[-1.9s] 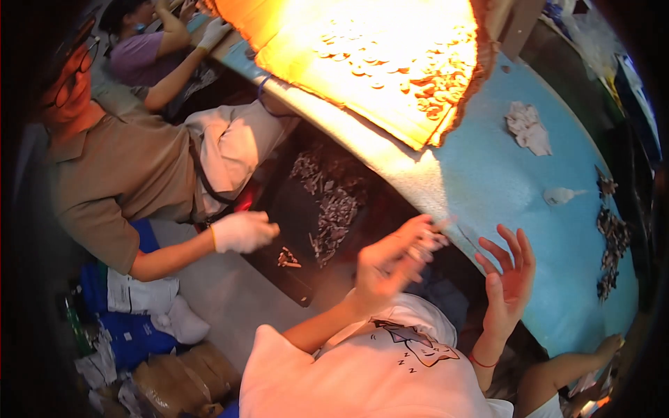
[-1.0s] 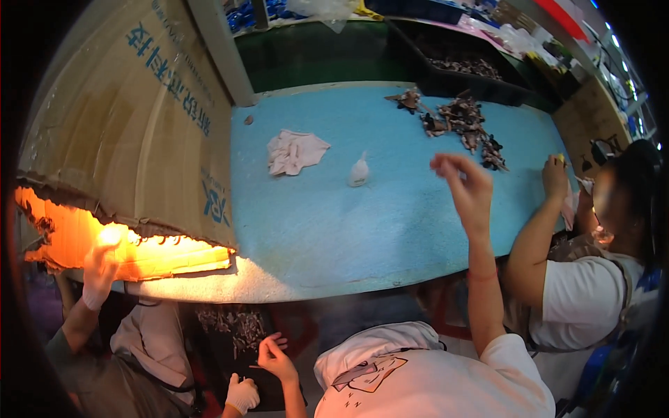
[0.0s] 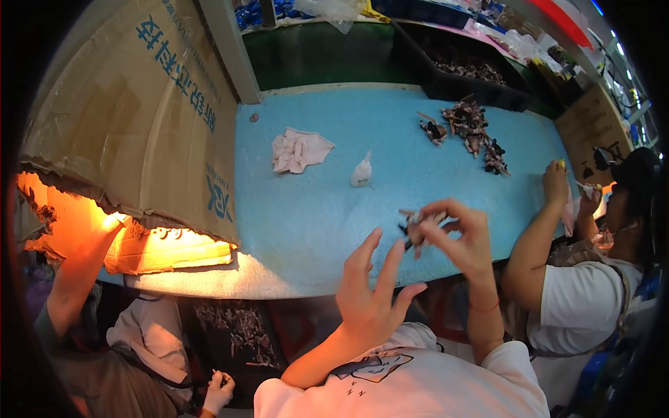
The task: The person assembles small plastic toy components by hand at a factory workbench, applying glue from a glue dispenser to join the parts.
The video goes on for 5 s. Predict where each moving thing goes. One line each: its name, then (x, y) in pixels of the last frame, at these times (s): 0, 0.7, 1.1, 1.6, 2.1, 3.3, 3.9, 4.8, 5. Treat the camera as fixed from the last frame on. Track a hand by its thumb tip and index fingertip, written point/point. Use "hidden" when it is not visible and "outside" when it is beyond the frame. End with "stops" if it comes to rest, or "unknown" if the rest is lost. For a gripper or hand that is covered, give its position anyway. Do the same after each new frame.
toy figure with a tan sword: (417, 227) (329, 276) (315, 284) (302, 294) hidden (304, 300) (306, 301) (312, 307) (314, 309)
white glue bottle with a long nozzle: (362, 172) (367, 172) (417, 227) (421, 323) (412, 330) (405, 340) (416, 336) (426, 335) (424, 341)
left hand: (412, 275)/(399, 244) (323, 295)/(321, 271) (322, 303)/(301, 279) (310, 305)/(287, 295) unknown
right hand: (423, 228)/(424, 216) (369, 184)/(372, 162) (400, 245)/(410, 223) (404, 343)/(426, 304) (390, 350)/(409, 314) (387, 358)/(401, 321) (391, 354)/(408, 322) (404, 359)/(423, 323) (405, 365)/(422, 324)

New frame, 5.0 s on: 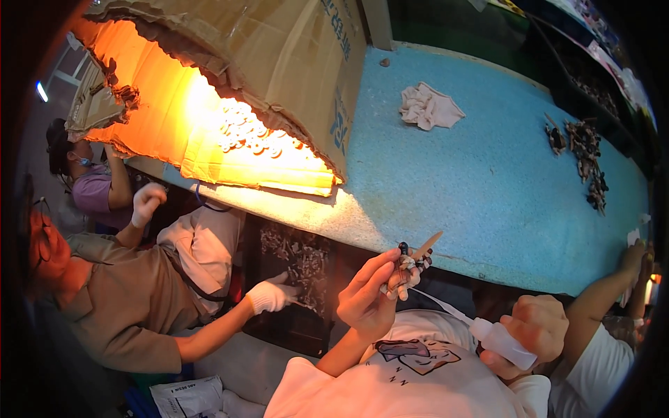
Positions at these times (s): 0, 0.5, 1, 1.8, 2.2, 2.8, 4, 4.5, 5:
white glue bottle with a long nozzle: (504, 344) (497, 351) (500, 349) (497, 341) (498, 341) (496, 337) (484, 349) (476, 348) (474, 342)
right hand: (472, 361)/(506, 326) (466, 366)/(500, 332) (464, 357)/(501, 337) (468, 356)/(502, 320) (469, 359)/(502, 322) (469, 350)/(502, 314) (455, 358)/(492, 334) (457, 363)/(487, 329) (449, 354)/(482, 332)

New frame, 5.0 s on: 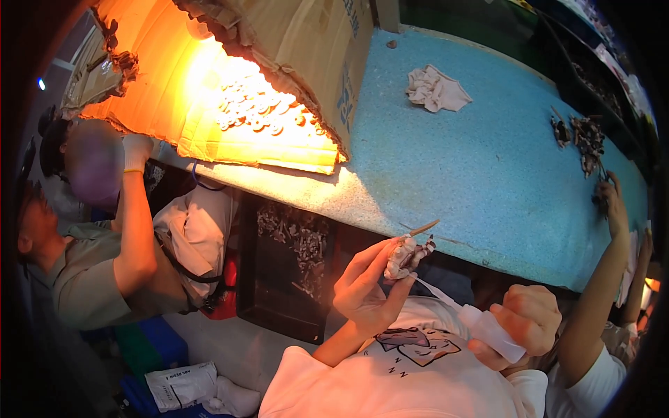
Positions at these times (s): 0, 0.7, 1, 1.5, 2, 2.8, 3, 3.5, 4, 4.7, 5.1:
toy figure with a tan sword: (405, 257) (406, 259) (406, 259) (405, 260) (403, 260) (371, 247) (347, 249) (292, 261) (264, 292) (260, 294) (273, 272)
white glue bottle with a long nozzle: (492, 333) (495, 337) (501, 337) (500, 334) (499, 336) (514, 161) (496, 123) stops
left hand: (410, 275)/(393, 244) (411, 278)/(394, 247) (412, 279)/(394, 248) (412, 279)/(394, 249) (409, 279)/(391, 249) (379, 268)/(363, 238) (353, 265)/(334, 241) (302, 273)/(282, 256) (274, 303)/(256, 287) (267, 304)/(252, 289) (281, 288)/(263, 272)
right hand: (456, 344)/(492, 323) (459, 344)/(496, 324) (463, 342)/(501, 323) (464, 336)/(502, 318) (463, 338)/(501, 320) (511, 175)/(511, 155) (488, 135)/(495, 122) (360, 205)/(330, 194) (266, 102)/(279, 98) (270, 87)/(280, 80) (434, 172)/(424, 155)

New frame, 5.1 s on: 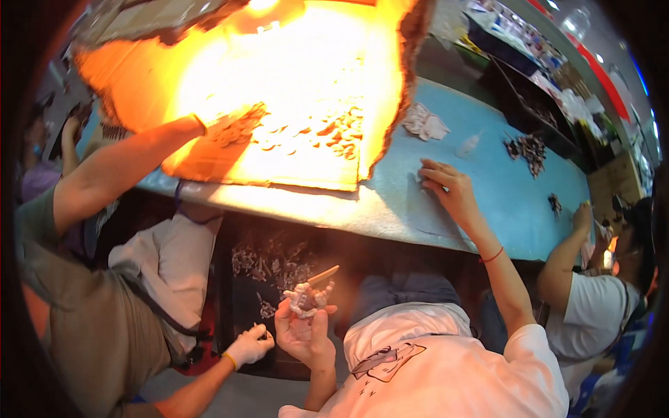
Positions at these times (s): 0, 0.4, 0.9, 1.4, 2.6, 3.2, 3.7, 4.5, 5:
toy figure with a tan sword: (306, 299) (373, 261) (412, 236) (447, 217) (465, 228) (476, 229) (486, 232) (495, 238) (506, 240)
small oval plastic part: hidden (448, 183) (455, 186) (487, 221) (491, 225) (495, 231) (499, 235) hidden hidden
left hand: (319, 314)/(293, 301) (378, 276)/(359, 256) (416, 250)/(403, 228) (442, 229)/(443, 212) (451, 236)/(468, 225) (461, 240)/(473, 225) (475, 252)/(481, 221) (489, 251)/(494, 226) (497, 259)/(504, 232)
right hand: (432, 189)/(424, 176) (473, 178)/(469, 170) (455, 193)/(451, 183) (490, 222)/(479, 210) (492, 229)/(489, 221) (491, 235)/(492, 228) (496, 243)/(500, 234) (505, 250)/(510, 235) (516, 248)/(515, 214)

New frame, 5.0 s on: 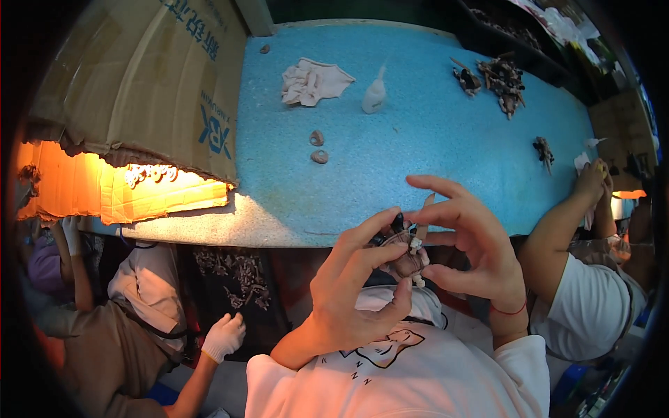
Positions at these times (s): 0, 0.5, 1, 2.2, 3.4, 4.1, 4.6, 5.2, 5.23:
toy figure with a tan sword: (406, 256) (404, 254) (410, 255) (404, 258) (421, 281) (402, 273) (409, 277) (421, 284) (421, 285)
left hand: (399, 278)/(397, 246) (396, 278)/(402, 244) (400, 279)/(411, 243) (390, 282)/(404, 248) (403, 308)/(422, 269) (392, 316)/(386, 264) (405, 319)/(399, 257) (411, 316)/(410, 268) (411, 316)/(413, 268)
right hand: (427, 267)/(421, 212) (420, 266)/(401, 227) (429, 268)/(408, 234) (429, 265)/(409, 216) (436, 300)/(422, 264) (433, 289)/(426, 204) (419, 304)/(408, 237) (437, 309)/(414, 236) (439, 307)/(412, 233)

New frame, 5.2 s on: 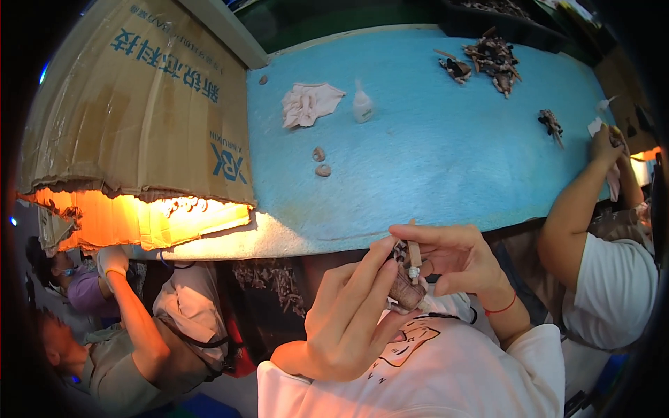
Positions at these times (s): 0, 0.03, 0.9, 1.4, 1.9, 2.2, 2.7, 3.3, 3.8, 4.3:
toy figure with a tan sword: (407, 277) (407, 278) (420, 256) (426, 259) (421, 263) (417, 262) (425, 265) stops
left hand: (406, 309)/(388, 262) (406, 309)/(391, 261) (413, 286)/(399, 239) (424, 291)/(408, 244) (426, 291)/(409, 251) (417, 295)/(399, 249) (419, 299)/(400, 258) (420, 294)/(407, 253) (427, 297)/(414, 256) (420, 305)/(411, 260)
right hand: (427, 300)/(393, 231) (427, 299)/(393, 229) (434, 276)/(425, 199) (439, 280)/(427, 201) (436, 295)/(419, 235) (434, 285)/(416, 220) (446, 290)/(419, 218) (443, 295)/(424, 217) (440, 297)/(425, 228) (454, 295)/(430, 215)

